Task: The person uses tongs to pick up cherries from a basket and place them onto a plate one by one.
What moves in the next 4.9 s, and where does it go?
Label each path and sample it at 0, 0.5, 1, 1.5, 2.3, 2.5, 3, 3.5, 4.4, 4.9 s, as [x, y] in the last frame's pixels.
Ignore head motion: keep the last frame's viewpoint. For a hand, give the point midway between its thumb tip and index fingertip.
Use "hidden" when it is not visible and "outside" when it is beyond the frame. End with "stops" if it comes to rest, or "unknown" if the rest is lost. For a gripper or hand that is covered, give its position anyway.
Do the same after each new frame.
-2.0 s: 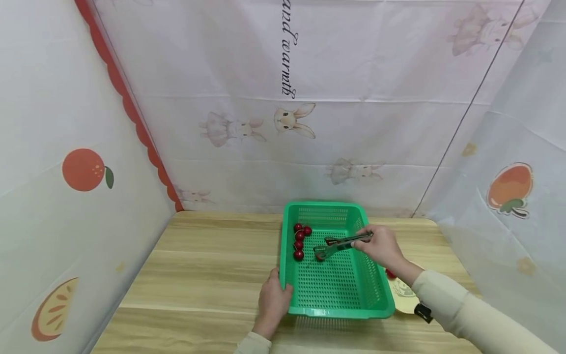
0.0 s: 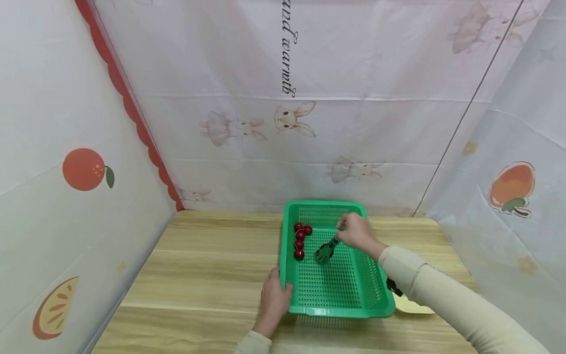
green metal tongs: [331, 245] [329, 237] [340, 236] [355, 240] [395, 240] [403, 242] [422, 247] [433, 257] [433, 264] [432, 263]
red cherry: [321, 255] [320, 245] [327, 243] [335, 246] [363, 241] [369, 242] [385, 244] [403, 253] [403, 269] [402, 271]
right hand: [334, 231] [333, 226] [345, 229] [360, 234] [404, 236] [413, 237] [432, 243] [444, 255] [443, 262] [444, 261]

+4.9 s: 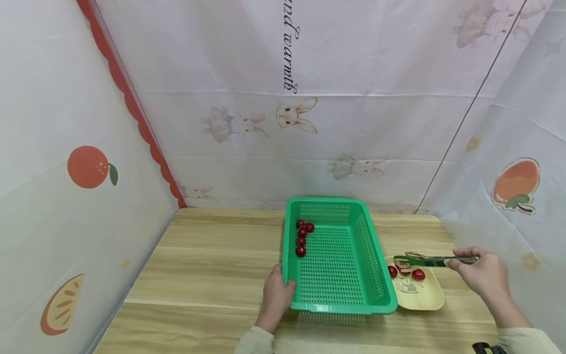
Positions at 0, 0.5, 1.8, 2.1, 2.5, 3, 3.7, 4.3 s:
green metal tongs: [435, 261] [429, 252] [390, 234] [378, 234] [365, 236] [352, 231] [330, 243] [322, 243]
right hand: [447, 258] [443, 251] [401, 235] [388, 235] [374, 235] [361, 231] [336, 241] [327, 239]

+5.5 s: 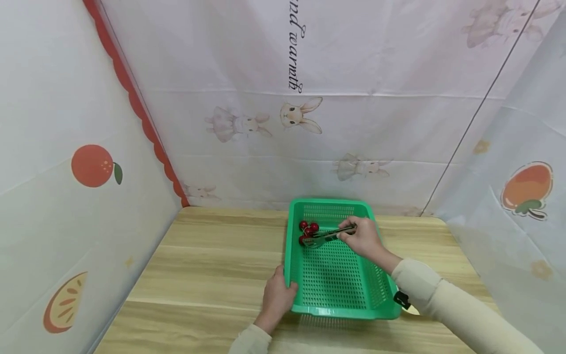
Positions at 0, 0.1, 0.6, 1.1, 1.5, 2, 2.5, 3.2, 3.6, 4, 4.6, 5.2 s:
green metal tongs: [329, 235] [331, 237] [351, 240] [369, 244] [382, 247] [399, 250] [419, 251] [442, 260] [444, 267] [442, 271] [442, 267] [439, 255]
red cherry: [309, 241] [311, 242] [326, 241] [338, 242] [347, 243] [362, 242] [375, 239] [402, 245] [409, 253] [410, 259] [399, 267] [399, 267]
right hand: [335, 232] [337, 233] [357, 239] [376, 244] [391, 249] [409, 251] [430, 253] [453, 264] [457, 271] [456, 274] [454, 271] [449, 258]

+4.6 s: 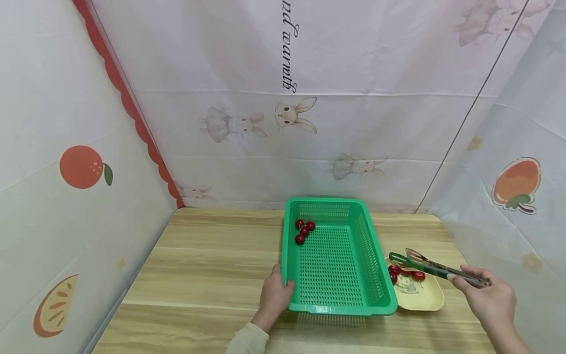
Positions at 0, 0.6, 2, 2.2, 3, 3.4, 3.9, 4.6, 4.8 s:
green metal tongs: [437, 269] [435, 257] [386, 233] [376, 231] [353, 227] [342, 224] [331, 225] [323, 226] [321, 227]
right hand: [449, 273] [444, 261] [397, 236] [387, 232] [363, 223] [350, 220] [337, 219] [325, 220] [324, 222]

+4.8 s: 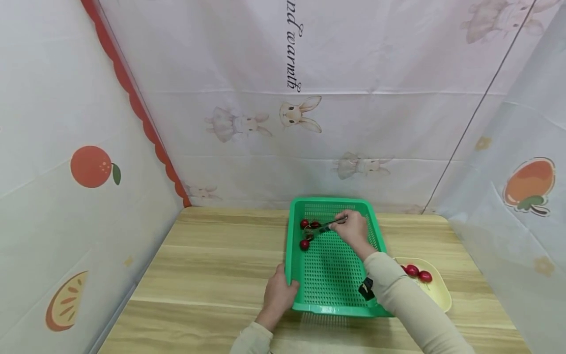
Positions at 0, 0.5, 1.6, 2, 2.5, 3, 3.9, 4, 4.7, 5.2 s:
green metal tongs: [325, 227] [322, 230] [328, 229] [336, 233] [351, 236] [375, 244] [421, 254] [428, 256] [445, 276] [446, 290]
red cherry: [309, 232] [309, 232] [310, 232] [314, 234] [325, 234] [341, 235] [379, 236] [385, 238] [406, 255] [410, 271]
right hand: [328, 222] [329, 225] [334, 225] [343, 232] [360, 236] [385, 247] [434, 259] [441, 263] [461, 284] [463, 300]

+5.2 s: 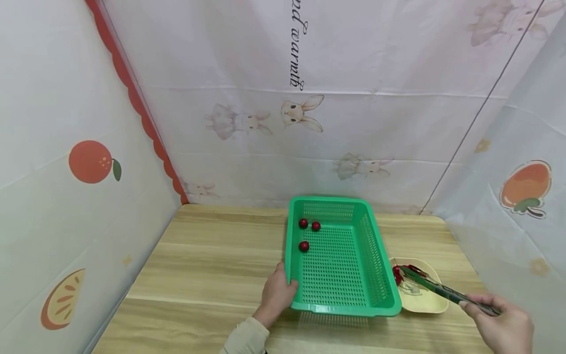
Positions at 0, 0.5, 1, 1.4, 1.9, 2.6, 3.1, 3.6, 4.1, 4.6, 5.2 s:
green metal tongs: [446, 291] [446, 295] [448, 288] [444, 275] [428, 258] [396, 240] [372, 228] [354, 225] [339, 225] [328, 223] [321, 224]
red cherry: [410, 271] [409, 281] [409, 283] [409, 283] [409, 283] [409, 283] [409, 283] [409, 283] hidden hidden hidden
right hand: [462, 301] [461, 305] [467, 297] [465, 283] [441, 266] [409, 244] [385, 228] [366, 223] [349, 219] [336, 218] [328, 220]

